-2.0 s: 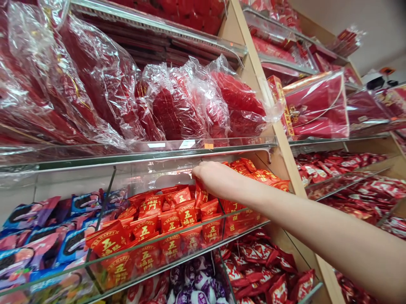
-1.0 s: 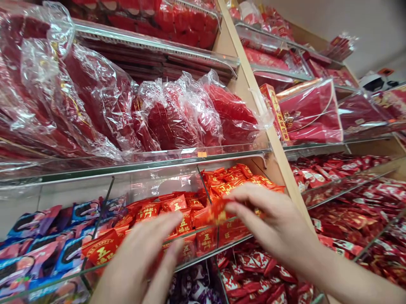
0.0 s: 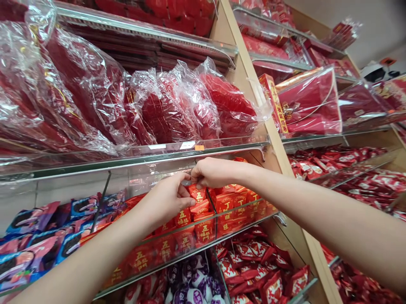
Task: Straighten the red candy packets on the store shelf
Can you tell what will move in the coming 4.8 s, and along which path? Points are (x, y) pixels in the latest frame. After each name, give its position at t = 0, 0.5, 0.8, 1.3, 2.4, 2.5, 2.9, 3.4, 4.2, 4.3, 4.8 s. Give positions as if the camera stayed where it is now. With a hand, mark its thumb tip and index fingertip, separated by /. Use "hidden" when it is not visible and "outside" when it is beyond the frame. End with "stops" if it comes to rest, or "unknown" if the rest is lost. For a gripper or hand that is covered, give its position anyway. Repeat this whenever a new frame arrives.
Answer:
left hand: (194, 200)/(194, 186) (199, 198)/(197, 185) (195, 196)/(197, 182) (195, 198)/(194, 181) (193, 202)/(189, 209) (193, 199)/(188, 205) (194, 202)/(188, 210) (200, 195)/(193, 202) (188, 191)/(187, 196) (179, 184)/(182, 185) (183, 195)/(188, 194)
right hand: (202, 186)/(196, 188) (200, 186)/(193, 189) (201, 184)/(194, 189) (199, 182)/(194, 186) (202, 185)/(197, 186) (201, 187)/(195, 189) (202, 187)/(196, 187) (201, 187)/(189, 180) (203, 190)/(193, 187) stops

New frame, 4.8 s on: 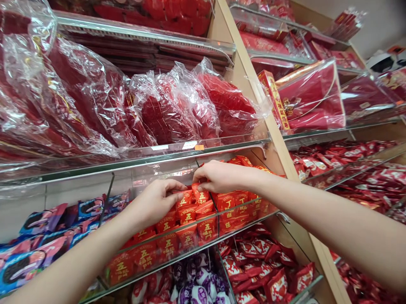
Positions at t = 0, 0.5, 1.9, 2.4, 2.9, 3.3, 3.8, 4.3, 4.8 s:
red candy packet with gold characters: (201, 196) (203, 196) (185, 201) (186, 200) (186, 200) (184, 199) (199, 197) (197, 198) (195, 199)
left hand: (185, 194)/(189, 193) (181, 200)/(186, 184) (168, 210)/(184, 182) (167, 204)/(184, 177) (178, 210)/(192, 192) (176, 194)/(180, 193) (170, 195)/(176, 194) (171, 204)/(183, 206) (182, 208)/(180, 218)
right hand: (201, 189)/(196, 188) (202, 192)/(198, 187) (188, 197)/(189, 191) (196, 197)/(190, 186) (196, 198)/(192, 195) (193, 187)/(191, 188) (201, 185)/(192, 189) (186, 189)/(189, 194) (195, 192)/(195, 192)

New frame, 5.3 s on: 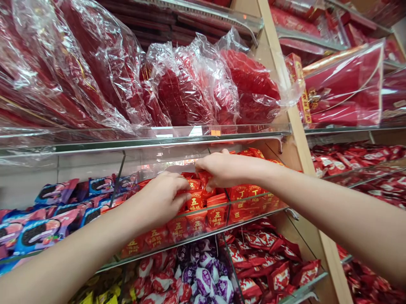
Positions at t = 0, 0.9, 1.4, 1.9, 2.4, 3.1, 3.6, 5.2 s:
red candy packet with gold characters: (206, 182) (217, 186) (217, 183) (215, 184) (216, 184) (215, 187) (214, 179) (212, 188)
left hand: (188, 193)/(183, 202) (210, 192)/(207, 192) (216, 188)/(210, 183) (219, 187)/(219, 174) (212, 199)/(208, 200) (209, 195)/(207, 203) (210, 200)/(211, 207) (196, 185)/(188, 193)
right hand: (211, 187)/(204, 178) (214, 176)/(201, 169) (216, 170)/(208, 166) (215, 174)/(209, 170) (213, 172)/(204, 167) (214, 176)/(204, 175) (216, 166)/(205, 163) (209, 175)/(195, 175)

